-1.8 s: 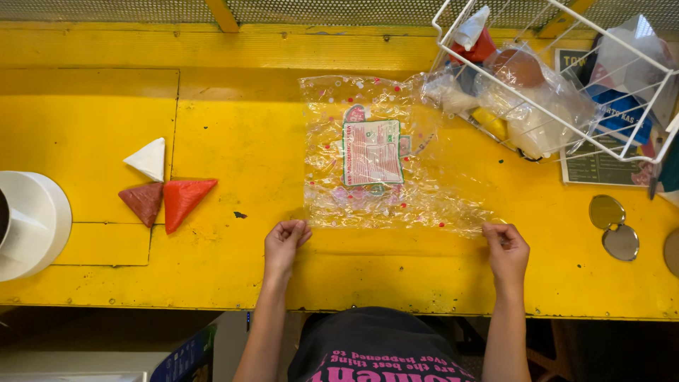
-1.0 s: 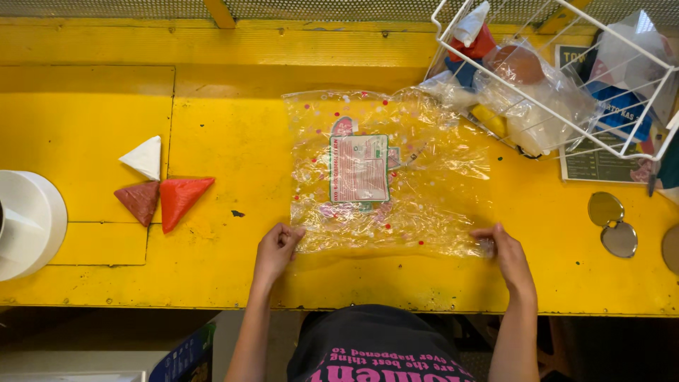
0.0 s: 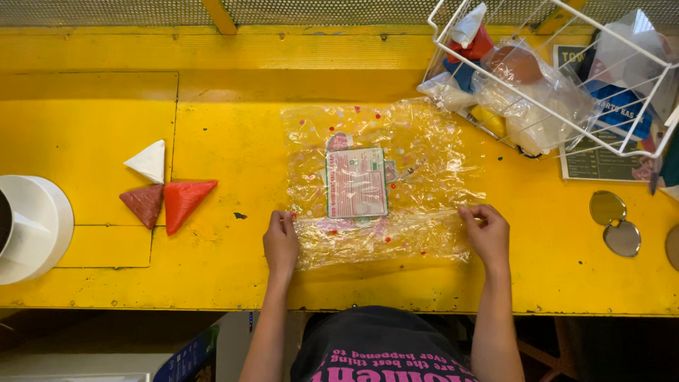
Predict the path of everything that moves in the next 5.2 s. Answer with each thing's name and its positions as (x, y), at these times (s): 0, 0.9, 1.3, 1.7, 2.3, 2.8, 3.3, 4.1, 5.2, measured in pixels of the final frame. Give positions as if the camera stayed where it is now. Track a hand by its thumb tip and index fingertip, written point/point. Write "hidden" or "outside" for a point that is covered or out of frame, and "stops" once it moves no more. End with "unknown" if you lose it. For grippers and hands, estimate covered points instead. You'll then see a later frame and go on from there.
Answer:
clear printed plastic bag: (381, 185) (376, 217) (380, 227) (385, 224) (381, 228) (379, 227) (377, 223) (392, 218) (390, 225)
left hand: (288, 214)/(291, 223) (283, 205)/(280, 212) (279, 188)/(280, 195) (287, 162)/(283, 164) (278, 153)/(284, 161) (276, 150)/(280, 162) (275, 147)/(277, 150) (345, 163)/(324, 133) (342, 173)/(327, 143)
right hand: (460, 211)/(463, 216) (457, 228)/(462, 228) (453, 197)/(455, 204) (460, 172)/(464, 168) (437, 141)/(445, 144) (444, 136)/(450, 140) (461, 126)/(456, 133) (381, 154)/(398, 121) (390, 158)/(403, 130)

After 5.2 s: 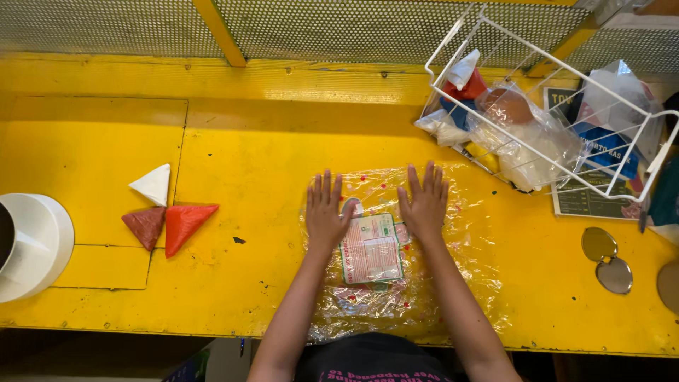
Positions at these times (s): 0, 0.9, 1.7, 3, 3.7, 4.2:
clear printed plastic bag: (397, 249) (374, 254) (358, 257) (361, 256) (366, 260) (377, 235)
left hand: (353, 200)/(340, 172) (278, 170)/(281, 170) (241, 174)/(247, 177) (334, 188)/(295, 157) (332, 234)/(306, 206) (317, 266)/(297, 238)
right hand: (398, 187)/(410, 161) (430, 164)/(429, 161) (424, 171)/(430, 170) (390, 208)/(414, 179) (386, 246)/(406, 217) (408, 222)/(431, 198)

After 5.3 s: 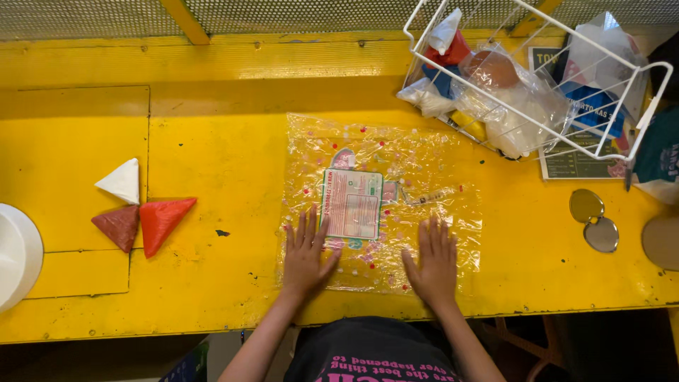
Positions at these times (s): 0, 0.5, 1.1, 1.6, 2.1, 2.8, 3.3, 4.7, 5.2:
clear printed plastic bag: (380, 207) (381, 213) (380, 200) (381, 196) (383, 194) (387, 194) (387, 194) (378, 196) (375, 204)
left hand: (339, 251)/(324, 216) (328, 305)/(331, 260) (294, 261)/(300, 261) (294, 247)/(289, 248) (295, 235)/(282, 221) (329, 245)/(317, 213) (330, 247)/(315, 215) (279, 234)/(279, 231) (301, 233)/(302, 215)
right hand: (405, 253)/(425, 222) (382, 299)/(380, 265) (409, 277)/(411, 273) (439, 236)/(448, 245) (441, 237)/(450, 240) (332, 277)/(337, 238) (423, 259)/(429, 229) (428, 243)/(432, 238) (424, 240)/(442, 229)

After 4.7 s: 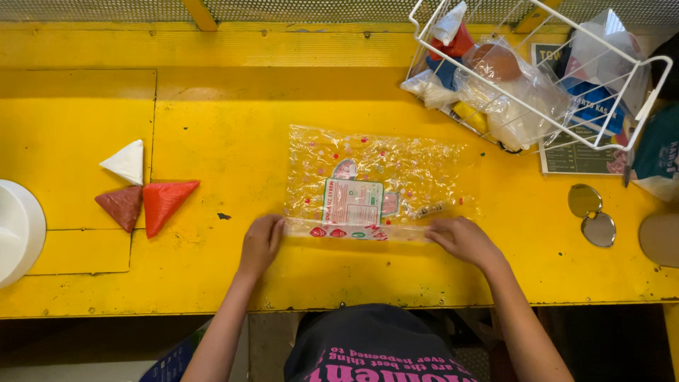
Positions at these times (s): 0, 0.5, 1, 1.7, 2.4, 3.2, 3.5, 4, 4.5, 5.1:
left hand: (280, 223)/(280, 220) (302, 222)/(303, 203) (345, 227)/(340, 198) (350, 225)/(346, 196) (351, 226)/(345, 196) (351, 226)/(344, 195) (351, 225)/(344, 195) (352, 225)/(342, 194) (337, 236)/(333, 215) (310, 211)/(301, 211)
right hand: (428, 236)/(432, 231) (424, 233)/(442, 223) (434, 220)/(449, 201) (423, 226)/(432, 198) (432, 203)/(441, 205) (498, 201)/(436, 181) (492, 201)/(432, 179) (376, 232)/(378, 201) (380, 226)/(381, 218) (399, 207)/(411, 195)

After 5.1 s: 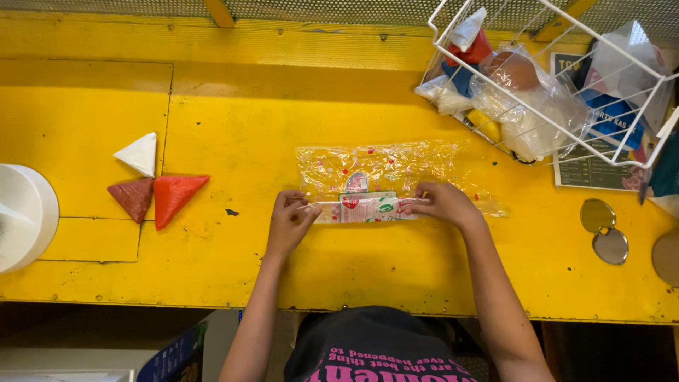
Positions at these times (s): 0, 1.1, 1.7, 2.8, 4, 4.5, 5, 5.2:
clear printed plastic bag: (386, 185) (386, 185) (388, 185) (386, 203) (383, 191) (390, 204) (378, 232) (372, 235)
left hand: (318, 210)/(308, 210) (310, 205)/(305, 186) (347, 218)/(342, 191) (340, 222)/(325, 216) (311, 192)/(298, 191) (312, 201)/(312, 207) (321, 215)/(314, 194) (321, 222)/(306, 190)
right hand: (406, 211)/(420, 199) (355, 226)/(360, 194) (396, 220)/(397, 192) (418, 219)/(419, 215) (424, 195)/(431, 192) (431, 213)/(435, 209) (401, 290)/(395, 270) (383, 289)/(388, 275)

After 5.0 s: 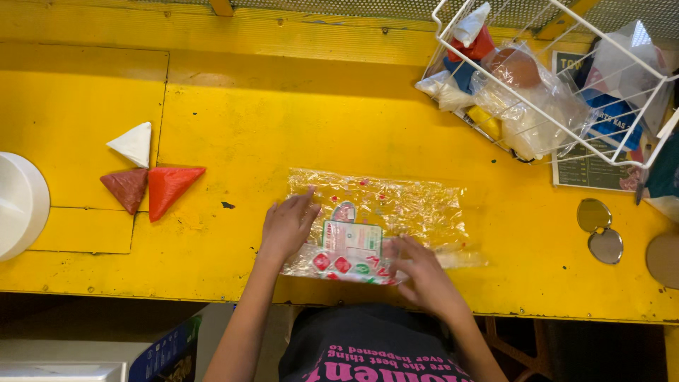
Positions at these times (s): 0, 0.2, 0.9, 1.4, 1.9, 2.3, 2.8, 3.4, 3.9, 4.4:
clear printed plastic bag: (375, 228) (368, 231) (330, 186) (324, 165) (329, 163) (328, 164) (330, 162) (328, 163) (324, 201) (334, 194)
left hand: (318, 210)/(310, 189) (317, 218)/(302, 185) (296, 232)/(290, 211) (274, 247)/(282, 230) (250, 232)/(246, 229) (246, 225)/(240, 221) (243, 215)/(240, 216) (241, 212)/(236, 217) (226, 218)/(231, 224) (253, 243)/(254, 233)
right hand: (397, 286)/(391, 266) (379, 284)/(384, 271) (352, 249)/(347, 242) (359, 239)/(352, 229) (389, 209)/(404, 214) (393, 207)/(413, 211) (412, 208)/(416, 207) (414, 208)/(419, 208) (432, 250)/(426, 227) (429, 216)/(425, 217)

